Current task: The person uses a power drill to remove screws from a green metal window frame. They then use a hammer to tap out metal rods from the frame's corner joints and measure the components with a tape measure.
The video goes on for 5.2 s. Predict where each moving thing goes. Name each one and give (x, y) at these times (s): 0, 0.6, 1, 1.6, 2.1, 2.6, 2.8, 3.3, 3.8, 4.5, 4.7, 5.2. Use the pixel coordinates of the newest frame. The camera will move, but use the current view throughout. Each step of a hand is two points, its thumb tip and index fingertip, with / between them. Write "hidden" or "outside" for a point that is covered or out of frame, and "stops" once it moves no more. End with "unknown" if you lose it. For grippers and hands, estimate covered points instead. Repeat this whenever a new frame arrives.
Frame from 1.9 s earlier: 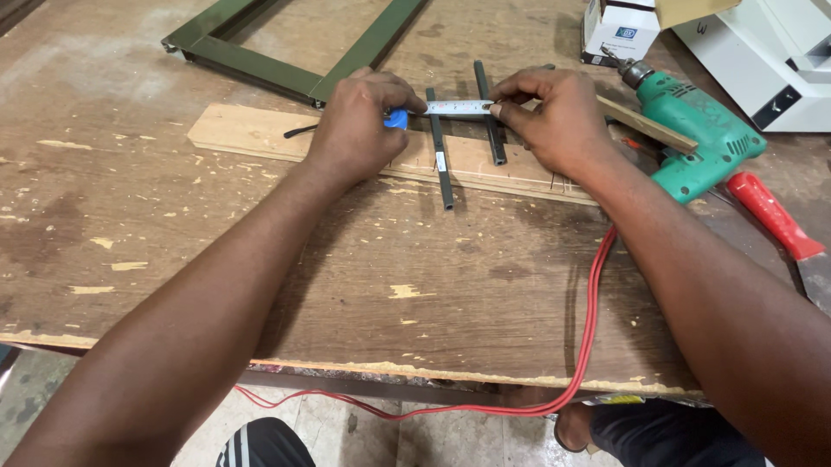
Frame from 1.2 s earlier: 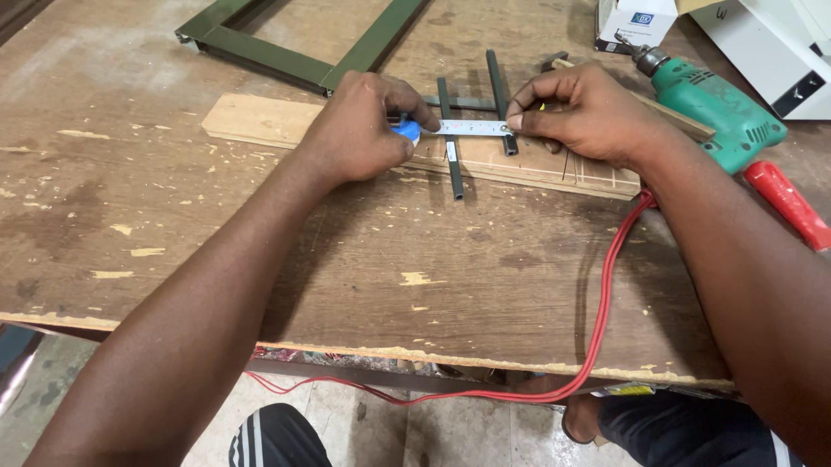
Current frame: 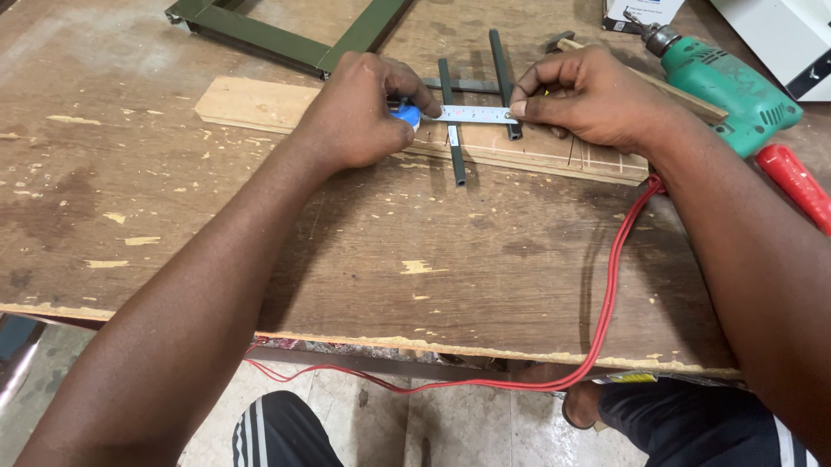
blue tape measure: (409, 115) (409, 115) (408, 115) (413, 129) (408, 111) (411, 109) (411, 109) (408, 115) (403, 104) (409, 93) stops
left hand: (395, 122)/(429, 112) (394, 123)/(429, 111) (394, 123)/(427, 111) (399, 141)/(431, 121) (401, 122)/(430, 104) (410, 119)/(434, 101) (408, 119)/(431, 102) (410, 121)/(426, 105) (398, 111)/(422, 96) (408, 107)/(426, 82) stops
right hand: (519, 113)/(513, 108) (518, 113)/(514, 108) (516, 114)/(513, 109) (528, 127)/(521, 124) (512, 102)/(516, 100) (511, 92)/(518, 85) (512, 93)/(519, 86) (511, 104)/(515, 95) (516, 92)/(510, 77) (533, 96)/(511, 62) (530, 95)/(507, 58) (610, 78)/(623, 63)

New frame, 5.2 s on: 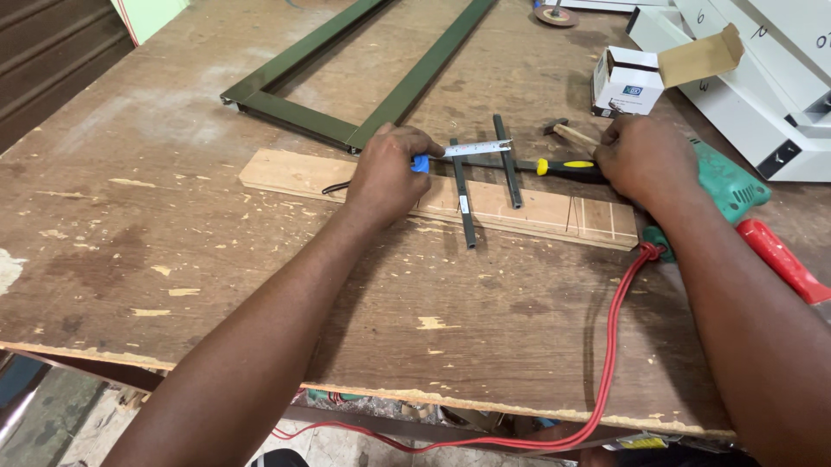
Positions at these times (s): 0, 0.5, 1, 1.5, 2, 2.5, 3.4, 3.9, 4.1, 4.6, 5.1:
small wooden-handled hammer: (621, 153) (604, 131) (575, 152) (566, 157) (564, 155) (564, 155) (546, 160) (545, 158) (543, 159) (540, 157) (548, 144)
right hand: (602, 153)/(613, 141) (608, 115)/(594, 124) (570, 138)/(557, 130) (564, 140)/(550, 134) (561, 141)/(544, 137) (558, 144)/(542, 137) (541, 150)/(523, 144) (548, 150)/(539, 153) (543, 149)/(532, 152) (540, 149)/(521, 140) (548, 141)/(535, 125)

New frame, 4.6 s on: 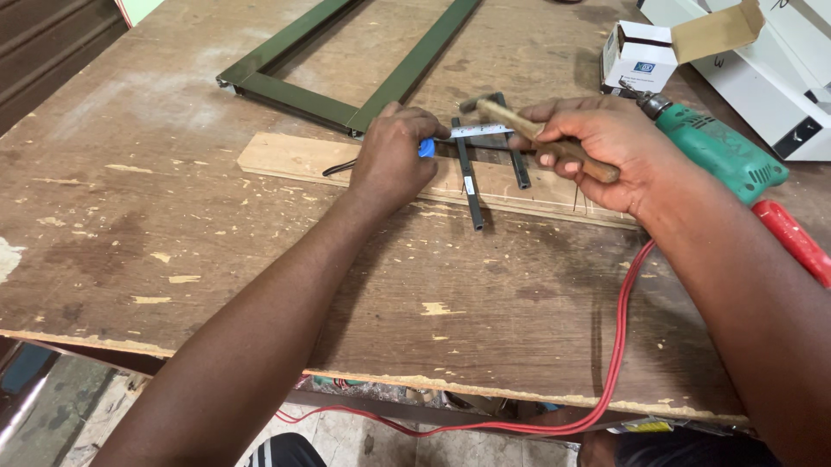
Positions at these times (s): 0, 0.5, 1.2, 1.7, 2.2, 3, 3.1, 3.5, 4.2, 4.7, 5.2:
small wooden-handled hammer: (547, 137) (555, 124) (577, 124) (576, 124) (573, 122) (573, 123) (570, 122) (571, 127) (551, 85) (547, 114) (573, 99)
right hand: (546, 130)/(527, 120) (555, 121)/(541, 105) (574, 119)/(560, 109) (578, 118)/(563, 107) (574, 120)/(561, 106) (573, 120)/(559, 103) (572, 121)/(560, 101) (570, 126)/(552, 109) (571, 119)/(559, 74) (564, 127)/(545, 104) (585, 116)/(574, 88)

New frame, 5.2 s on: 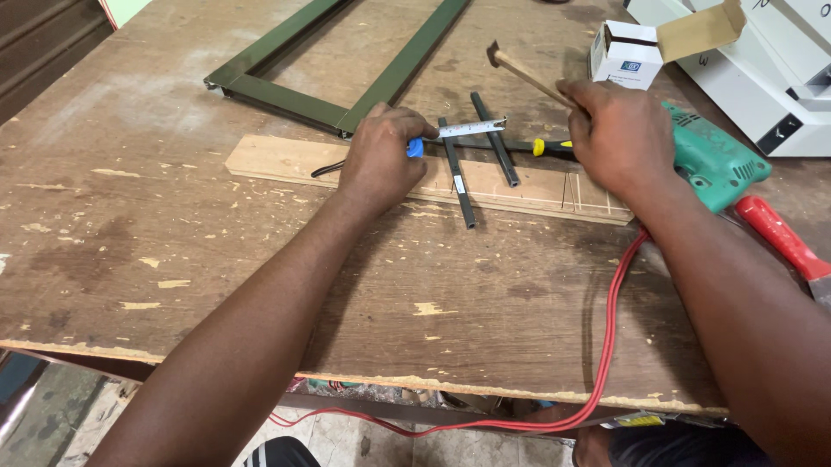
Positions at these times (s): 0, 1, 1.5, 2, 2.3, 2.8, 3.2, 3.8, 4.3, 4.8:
blue tape measure: (415, 148) (418, 148) (410, 150) (423, 148) (420, 148) (419, 152) (407, 167) (404, 171) stops
left hand: (416, 160)/(431, 137) (418, 158)/(433, 138) (414, 160)/(426, 138) (422, 162)/(435, 140) (419, 158)/(436, 137) (415, 158)/(439, 146) (410, 165)/(434, 156) (404, 184)/(426, 159) stops

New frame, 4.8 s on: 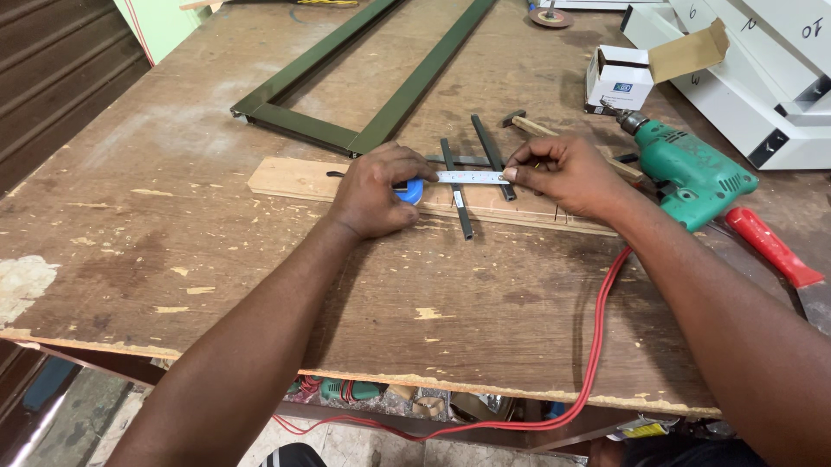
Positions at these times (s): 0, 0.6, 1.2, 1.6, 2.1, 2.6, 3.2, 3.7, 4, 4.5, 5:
blue tape measure: (410, 191) (414, 197) (412, 195) (413, 215) (410, 216) (412, 207) (411, 157) stops
small wooden-handled hammer: (549, 134) (549, 134) (549, 134) (549, 134) (549, 134) (549, 134) (549, 134) (549, 134) (549, 134) (567, 145) (540, 113)
left hand: (413, 199)/(431, 177) (413, 209)/(433, 185) (407, 207)/(429, 187) (409, 234)/(430, 204) (407, 238)/(428, 203) (408, 212)/(429, 191) (411, 166)/(427, 150) stops
right hand: (510, 177)/(511, 174) (517, 183)/(513, 178) (513, 184)/(509, 180) (508, 184)/(504, 179) (508, 184)/(504, 179) (514, 165)/(508, 158) (523, 155)/(523, 146) (524, 157)/(523, 149) (588, 129)/(600, 107) (571, 149)/(577, 142) (555, 131)/(546, 102)

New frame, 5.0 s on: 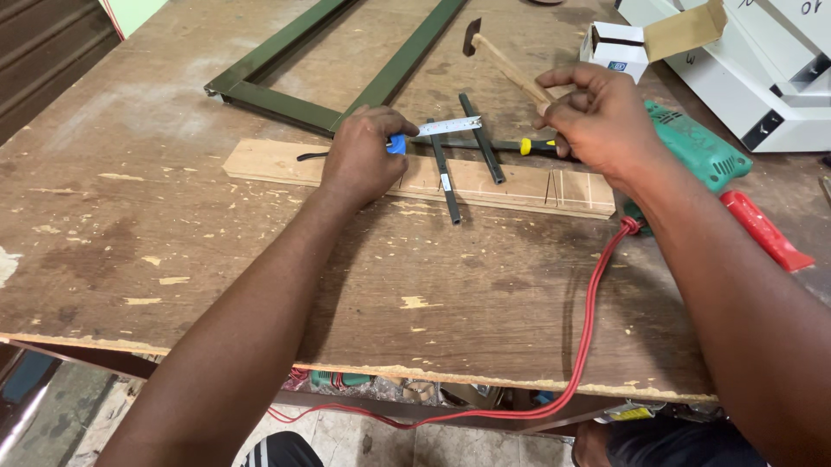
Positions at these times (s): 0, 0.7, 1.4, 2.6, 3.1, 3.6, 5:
small wooden-handled hammer: (531, 87) (517, 132) (513, 134) (509, 135) (512, 124) (527, 84) (517, 84)
right hand: (547, 113)/(538, 82) (535, 128)/(515, 121) (534, 127)/(516, 121) (537, 127)/(517, 121) (538, 122)/(517, 116) (559, 109)/(560, 85) (530, 131)/(531, 112)

